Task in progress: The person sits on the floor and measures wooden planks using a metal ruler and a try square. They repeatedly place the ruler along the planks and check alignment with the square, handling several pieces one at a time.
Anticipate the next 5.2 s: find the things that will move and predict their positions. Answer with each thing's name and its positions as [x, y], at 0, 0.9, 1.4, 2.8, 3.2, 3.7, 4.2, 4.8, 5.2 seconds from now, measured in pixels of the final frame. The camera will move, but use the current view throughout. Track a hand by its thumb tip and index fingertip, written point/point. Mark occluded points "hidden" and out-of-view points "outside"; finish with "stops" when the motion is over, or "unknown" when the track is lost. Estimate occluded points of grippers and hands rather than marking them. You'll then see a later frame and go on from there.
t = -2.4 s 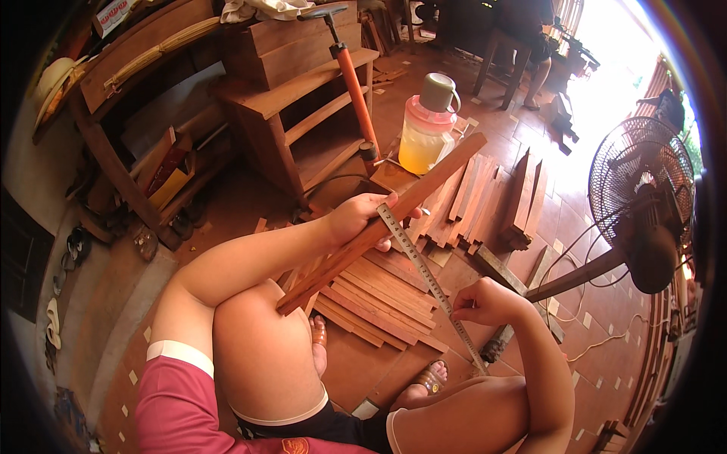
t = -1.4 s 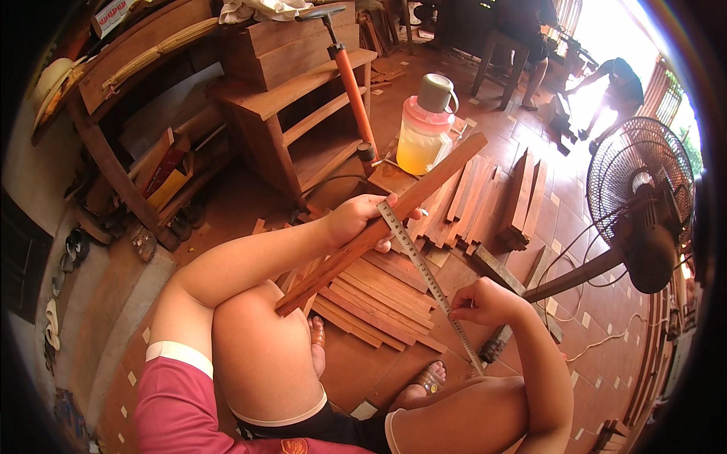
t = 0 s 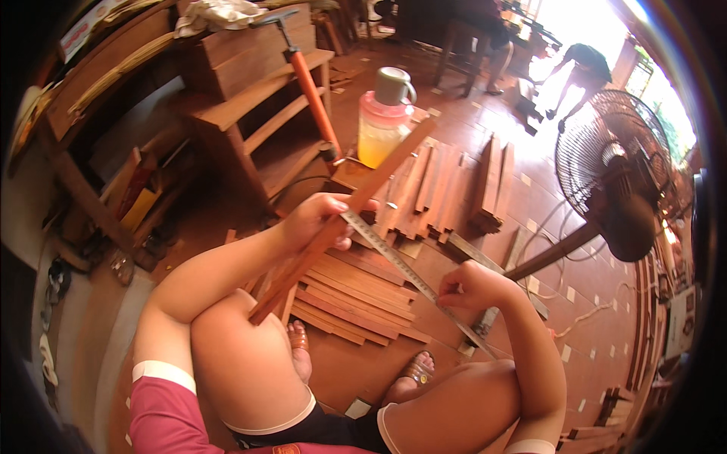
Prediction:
metal ruler: [420, 284] [427, 283] [425, 286] [433, 283] stops

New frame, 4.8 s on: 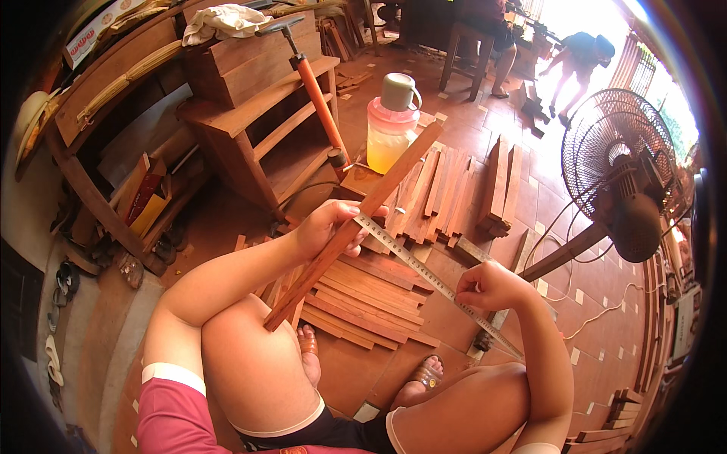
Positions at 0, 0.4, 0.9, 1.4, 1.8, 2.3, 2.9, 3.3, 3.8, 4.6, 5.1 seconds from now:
reddish wooden plank: [352, 226] [351, 226] [339, 215] [333, 209] [332, 209] [331, 211] [340, 224] [360, 230] [357, 193] [373, 227] [371, 227]
metal ruler: [443, 288] [441, 288] [428, 283] [432, 284] [432, 284] [429, 282] [479, 217] [470, 231] [456, 243] [457, 247] [449, 258]
left hand: [351, 208]/[386, 210] [349, 208]/[384, 211] [333, 199]/[365, 200] [330, 197]/[360, 199] [329, 196]/[357, 198] [329, 193]/[357, 199] [349, 198]/[362, 205] [365, 208]/[368, 209] [361, 196]/[361, 191] [377, 214]/[378, 213] [372, 214]/[382, 215]
right hand: [462, 302]/[464, 296] [459, 302]/[462, 296] [451, 296]/[456, 292] [453, 297]/[456, 295] [452, 297]/[455, 294] [451, 295]/[454, 291] [485, 248]/[487, 246] [478, 254]/[479, 252] [468, 269]/[469, 265] [467, 272]/[470, 271] [462, 282]/[464, 279]

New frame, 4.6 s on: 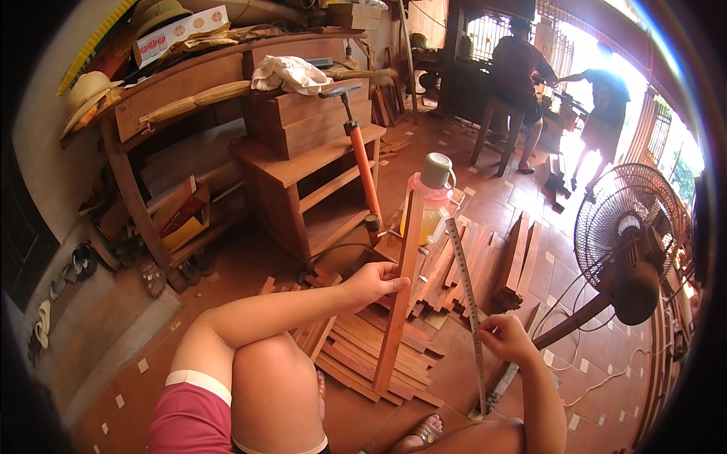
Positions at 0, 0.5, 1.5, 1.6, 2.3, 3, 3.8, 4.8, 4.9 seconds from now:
reddish wooden plank: [403, 289] [402, 289] [392, 294] [391, 293] [392, 293] [390, 290] [396, 284] [390, 282] [390, 283]
metal ruler: [473, 313] [464, 322] [456, 348] [455, 348] [456, 350] [457, 351] [458, 345] [451, 342] [451, 344]
left hand: [408, 279]/[409, 278] [405, 278]/[412, 280] [398, 267]/[405, 290] [399, 267]/[405, 291] [402, 272]/[404, 293] [399, 274]/[406, 286] [400, 271]/[408, 283] stops
right hand: [479, 335]/[482, 334] [473, 344]/[476, 342] [469, 363]/[471, 359] [469, 362]/[471, 359] [469, 361]/[471, 358] [468, 360]/[470, 358] [468, 356]/[471, 353] stops

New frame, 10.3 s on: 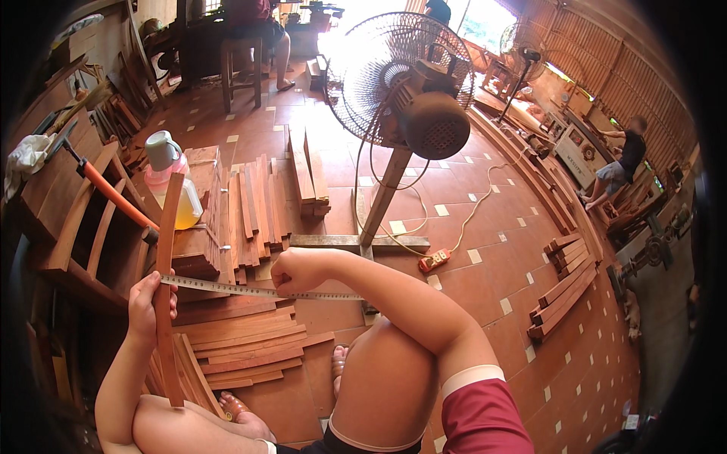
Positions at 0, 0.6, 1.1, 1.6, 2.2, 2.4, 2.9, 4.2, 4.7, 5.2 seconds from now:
reddish wooden plank: [164, 288] [164, 289] [164, 290] [164, 290] [165, 290] [164, 290] [165, 291] [174, 317] [185, 323] [171, 320]
metal ruler: [262, 293] [262, 293] [263, 292] [264, 292] [265, 292] [264, 292] [266, 293] [265, 248] [252, 241] [251, 309]
right hand: [284, 293]/[286, 289] [285, 292]/[289, 288] [285, 293]/[289, 289] [286, 294]/[289, 289] [285, 293]/[290, 289] [285, 293]/[289, 289] [285, 294]/[289, 289] [286, 256]/[286, 253] [272, 265]/[276, 261] [286, 302]/[283, 299]

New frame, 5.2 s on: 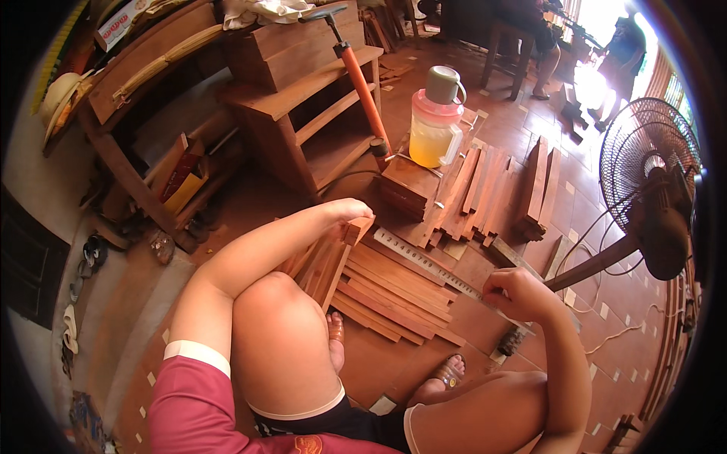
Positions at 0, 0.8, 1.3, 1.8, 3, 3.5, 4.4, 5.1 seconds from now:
reddish wooden plank: [354, 229] [356, 234] [360, 234] [361, 233] [361, 233] [359, 252] [355, 267] [355, 268]
metal ruler: [457, 283] [451, 295] [449, 294] [447, 294] [445, 293] [432, 310] stops
left hand: [371, 215]/[370, 218] [363, 217]/[363, 220] [361, 218]/[363, 222] [362, 217]/[364, 221] [363, 217]/[364, 220] [358, 243]/[354, 247] [350, 255]/[344, 256] [353, 254]/[345, 256]

